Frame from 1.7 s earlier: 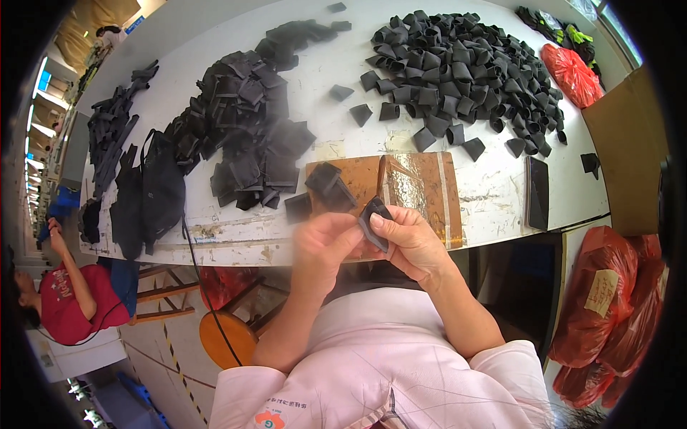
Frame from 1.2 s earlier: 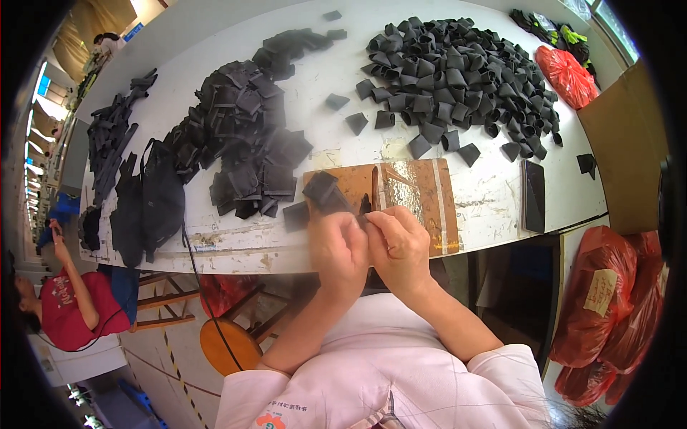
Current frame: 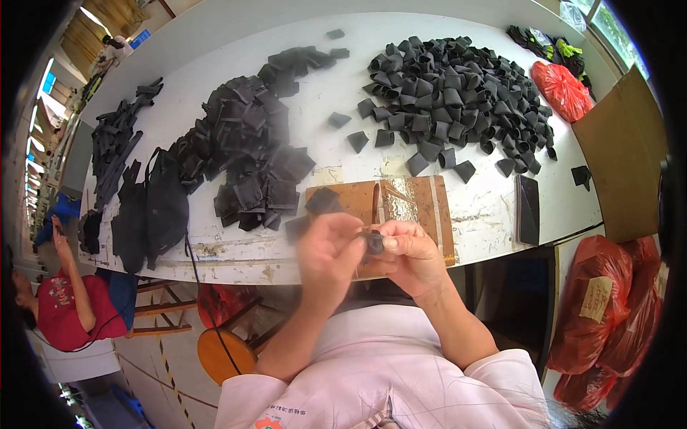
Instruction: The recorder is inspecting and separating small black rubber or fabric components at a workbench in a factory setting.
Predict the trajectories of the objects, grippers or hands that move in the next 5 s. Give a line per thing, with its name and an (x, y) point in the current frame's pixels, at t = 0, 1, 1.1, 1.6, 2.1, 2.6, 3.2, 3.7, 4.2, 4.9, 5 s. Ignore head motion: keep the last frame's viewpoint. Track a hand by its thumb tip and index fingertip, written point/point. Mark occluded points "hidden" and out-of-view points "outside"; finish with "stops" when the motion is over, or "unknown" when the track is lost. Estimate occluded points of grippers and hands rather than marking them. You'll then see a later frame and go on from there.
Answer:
small black fabric sleeve: (372, 241) (371, 213) (370, 203) (346, 185) (363, 197) hidden hidden hidden hidden hidden hidden
small black fabric sleeve: hidden hidden hidden hidden hidden hidden (337, 205) (334, 219) (351, 229) (367, 198) (371, 206)
left hand: (361, 238)/(359, 224) (343, 193)/(353, 187) (350, 195)/(354, 182) (312, 182)/(323, 180) (357, 199)/(357, 187) (351, 231)/(336, 219) (352, 207)/(331, 216) (331, 214)/(331, 217) (339, 236)/(335, 230) (340, 197)/(359, 177) (347, 201)/(360, 181)
right hand: (387, 236)/(386, 240) (378, 180)/(380, 208) (378, 182)/(380, 205) (364, 208)/(377, 184) (385, 208)/(389, 199) (409, 192)/(398, 208) (364, 245)/(362, 252) (362, 251)/(361, 253) (363, 240)/(365, 235) (378, 171)/(383, 201) (380, 180)/(383, 207)

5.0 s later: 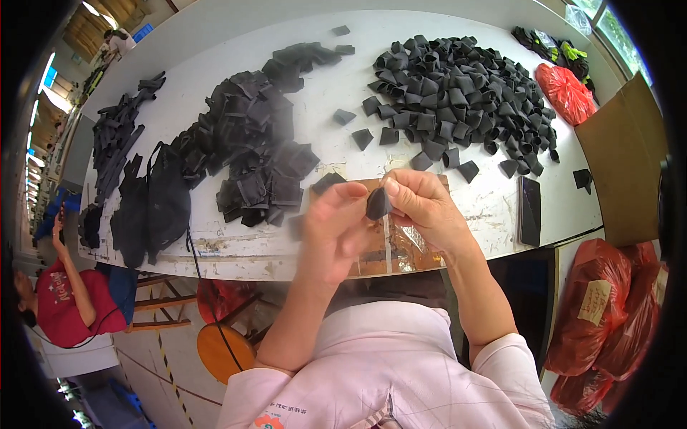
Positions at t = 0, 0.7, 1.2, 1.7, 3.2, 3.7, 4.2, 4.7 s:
small black fabric sleeve: (377, 204) (361, 198) (369, 197) (369, 200) (432, 164) stops
small black fabric sleeve: hidden hidden hidden hidden (364, 240) (366, 244) (374, 242) (373, 203)
left hand: (353, 198)/(366, 179) (334, 197)/(340, 189) (349, 191)/(349, 173) (366, 196)/(369, 187) (350, 250)/(351, 245) (361, 249)/(359, 246) (364, 241)/(359, 227) (348, 195)/(365, 180)
right hand: (386, 178)/(388, 205) (375, 214)/(383, 196) (382, 203)/(393, 197) (376, 206)/(382, 195) (369, 232)/(362, 241) (363, 257)/(373, 240) (383, 235)/(380, 237) (383, 174)/(385, 204)

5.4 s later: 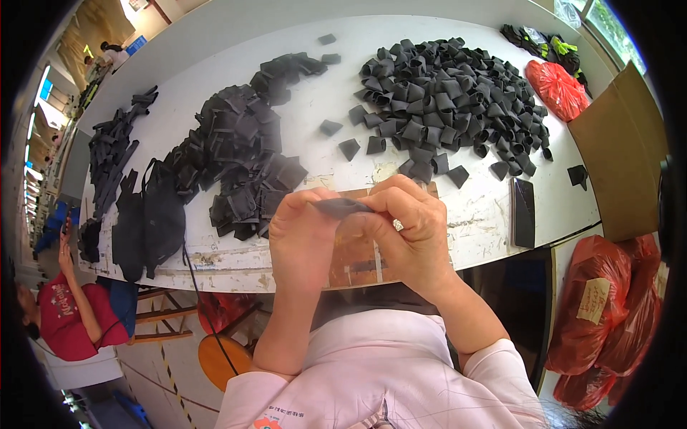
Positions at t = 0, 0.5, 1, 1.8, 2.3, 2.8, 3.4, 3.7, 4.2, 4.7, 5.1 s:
small black fabric sleeve: hidden hidden hidden (354, 257) (355, 256) (356, 256) (361, 221) (367, 214) (348, 215) hidden hidden
left hand: (310, 213)/(317, 204) (356, 208)/(362, 196) (347, 207)/(349, 197) (333, 257)/(331, 244) (349, 258)/(350, 259) (349, 260)/(346, 255) (336, 213)/(348, 196) (354, 210)/(356, 183) (323, 216)/(329, 208) (293, 229)/(282, 215) (279, 215)/(276, 204)
right hand: (356, 224)/(363, 209) (366, 221)/(369, 207) (360, 217)/(363, 206) (357, 242)/(350, 247) (363, 250)/(373, 238) (372, 249)/(372, 250) (367, 189)/(369, 214) (368, 223)/(377, 197) (363, 221)/(369, 211) (400, 203)/(397, 202) (391, 222)/(392, 221)

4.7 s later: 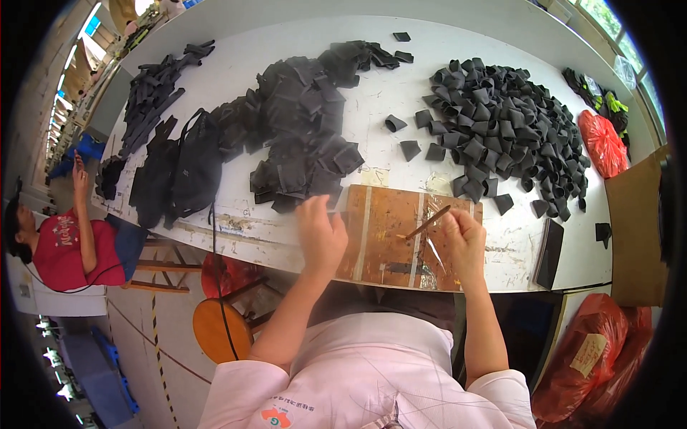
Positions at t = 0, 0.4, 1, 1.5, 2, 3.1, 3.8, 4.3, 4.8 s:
small black fabric sleeve: (348, 160) (348, 160) (348, 160) (373, 155) (365, 228) (422, 246) (426, 242) (423, 224) (427, 217)
bunch of flat black fabric pieces: (324, 188) (318, 177) (380, 204) (388, 206) stops
left hand: (337, 215)/(330, 198) (321, 197)/(322, 185) (370, 231)/(373, 222) (369, 161)/(361, 157) (371, 238)/(368, 228) (414, 252)/(415, 252) (400, 238)/(406, 227) (411, 211)/(406, 186) (404, 215)/(412, 207)
right hand: (449, 215)/(445, 214) (432, 231)/(433, 231) (430, 230)/(431, 231) (429, 231)/(430, 231) (424, 251)/(424, 247) (421, 263)/(425, 251) (439, 236)/(430, 251) (439, 209)/(437, 210) (422, 235)/(431, 211)

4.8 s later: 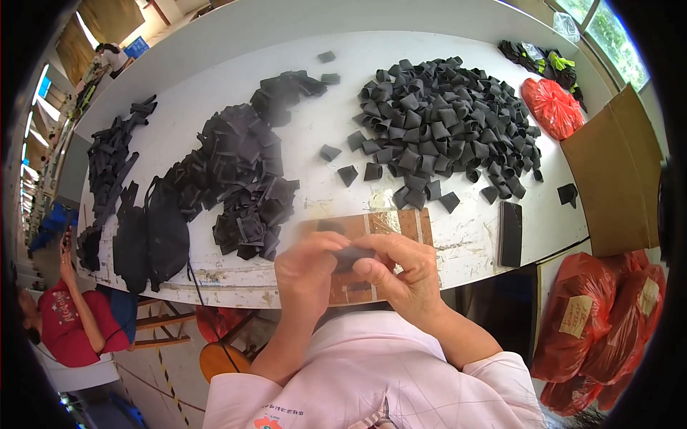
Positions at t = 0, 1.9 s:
left hand: (334, 256)/(340, 248) (355, 261)/(347, 249)
right hand: (355, 269)/(359, 246) (370, 257)/(363, 240)

